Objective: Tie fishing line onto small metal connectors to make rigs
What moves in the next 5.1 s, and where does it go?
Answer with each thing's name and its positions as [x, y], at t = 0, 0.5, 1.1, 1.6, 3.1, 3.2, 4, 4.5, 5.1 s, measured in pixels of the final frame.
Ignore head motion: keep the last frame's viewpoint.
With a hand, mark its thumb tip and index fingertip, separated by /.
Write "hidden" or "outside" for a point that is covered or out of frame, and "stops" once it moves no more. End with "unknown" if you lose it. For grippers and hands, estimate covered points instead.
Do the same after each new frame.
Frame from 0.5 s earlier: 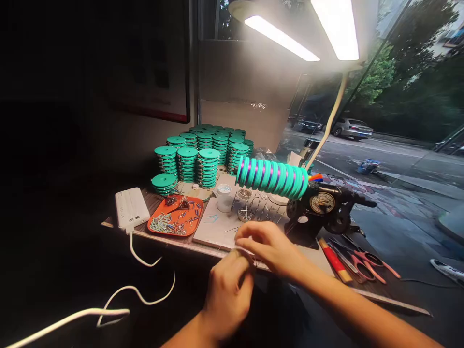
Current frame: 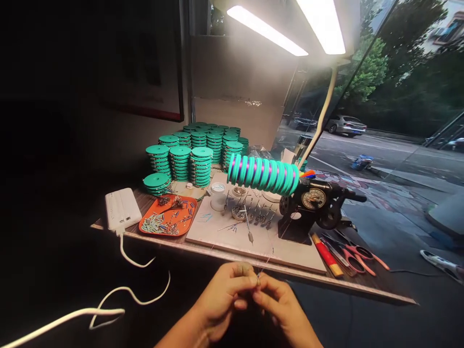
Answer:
left hand: [260, 279]/[254, 283] [235, 268]/[246, 263] [256, 276]/[252, 277] [261, 282]/[258, 289] [260, 279]/[257, 288] [256, 277]/[257, 288] [260, 276]/[257, 288] [262, 282]/[260, 283] [261, 275]/[253, 284]
right hand: [251, 294]/[253, 306] [225, 241]/[231, 246] [259, 294]/[250, 293] [255, 305]/[259, 320] [255, 305]/[258, 315] [254, 311]/[255, 319] [260, 282]/[260, 288] [257, 272]/[258, 278] [257, 281]/[260, 285]

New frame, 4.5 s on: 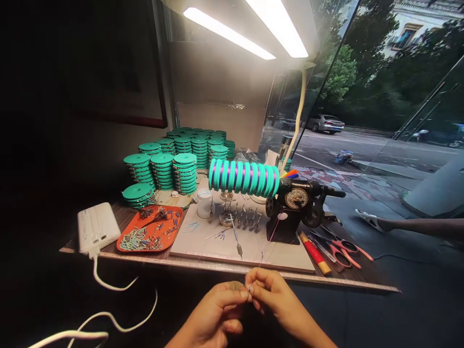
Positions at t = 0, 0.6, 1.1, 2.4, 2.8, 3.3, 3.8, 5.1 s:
small metal connector: [249, 289] [247, 292] [248, 287] [243, 273] [246, 286] [246, 282] [250, 291] [250, 289]
thin pink fishing line: [259, 267] [256, 269] [261, 258] [252, 260] [259, 260] [259, 260] [260, 264] [260, 264]
left hand: [250, 296]/[249, 298] [250, 288]/[242, 299] [245, 295]/[250, 299] [237, 278]/[245, 282] [244, 287]/[247, 294] [246, 283]/[247, 296] [253, 289]/[248, 299] [253, 290]/[252, 303]
right hand: [245, 286]/[248, 291] [245, 296]/[249, 299] [252, 292]/[241, 290] [250, 271]/[248, 271] [246, 288]/[250, 290] [245, 287]/[246, 285] [250, 279]/[252, 289] [245, 279]/[249, 292]

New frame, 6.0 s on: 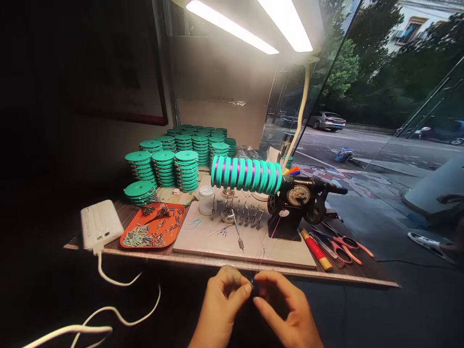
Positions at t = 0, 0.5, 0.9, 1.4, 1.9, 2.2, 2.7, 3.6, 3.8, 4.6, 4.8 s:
left hand: [254, 284]/[250, 293] [255, 285]/[251, 298] [253, 284]/[253, 292] [256, 284]/[250, 295] [257, 287]/[252, 295] [254, 285]/[252, 297] [241, 286]/[252, 282] [249, 285]/[239, 290] [252, 285]/[247, 288] [250, 284]/[246, 294] [237, 284]/[247, 290]
right hand: [256, 295]/[255, 292] [246, 280]/[249, 290] [261, 292]/[259, 286] [263, 299]/[266, 312] [260, 293]/[262, 307] [266, 310]/[271, 324] [238, 272]/[239, 285] [248, 304]/[239, 306] [248, 299]/[245, 307] [259, 302]/[251, 307] [243, 278]/[242, 290]

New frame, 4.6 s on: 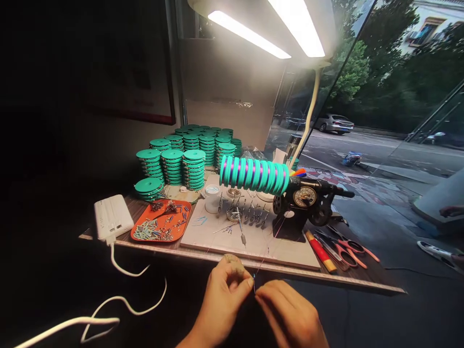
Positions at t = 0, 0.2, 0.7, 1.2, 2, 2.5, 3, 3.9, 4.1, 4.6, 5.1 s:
left hand: [254, 278]/[251, 288] [243, 277]/[251, 283] [253, 275]/[247, 284] [257, 278]/[254, 287] [243, 273]/[251, 281] [251, 270]/[250, 280] [251, 268]/[248, 278] [252, 273]/[245, 276] [252, 272]/[245, 277] [258, 279]/[253, 286] [261, 279]/[257, 287]
right hand: [264, 295]/[255, 300] [248, 272]/[247, 283] [257, 283]/[258, 293] [265, 302]/[266, 314] [242, 256]/[233, 257] [253, 264]/[248, 271] [253, 264]/[249, 270] [255, 265]/[253, 274] [260, 270]/[253, 275] [249, 291]/[248, 290] [256, 297]/[259, 310]

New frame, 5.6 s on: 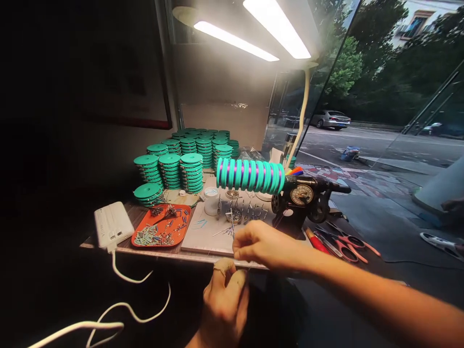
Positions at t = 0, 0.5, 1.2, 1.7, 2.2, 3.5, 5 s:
thin pink fishing line: hidden hidden [265, 263] [265, 266] [266, 270] hidden [270, 252]
left hand: [243, 279]/[255, 270] [252, 277]/[252, 280] [261, 279]/[257, 282] [264, 281]/[262, 287] [264, 281]/[261, 291] [249, 277]/[259, 277] [261, 279]/[260, 289]
right hand: [240, 260]/[242, 268] [239, 250]/[238, 258] [259, 290]/[257, 300] [258, 287]/[254, 302] [266, 313]/[269, 333] [255, 266]/[258, 278] [263, 277]/[256, 274]

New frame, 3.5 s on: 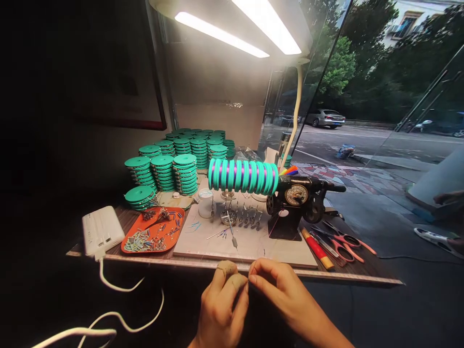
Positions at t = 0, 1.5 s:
left hand: [243, 285]/[253, 284] [255, 287]/[254, 297]
right hand: [249, 272]/[252, 285] [257, 284]/[250, 281]

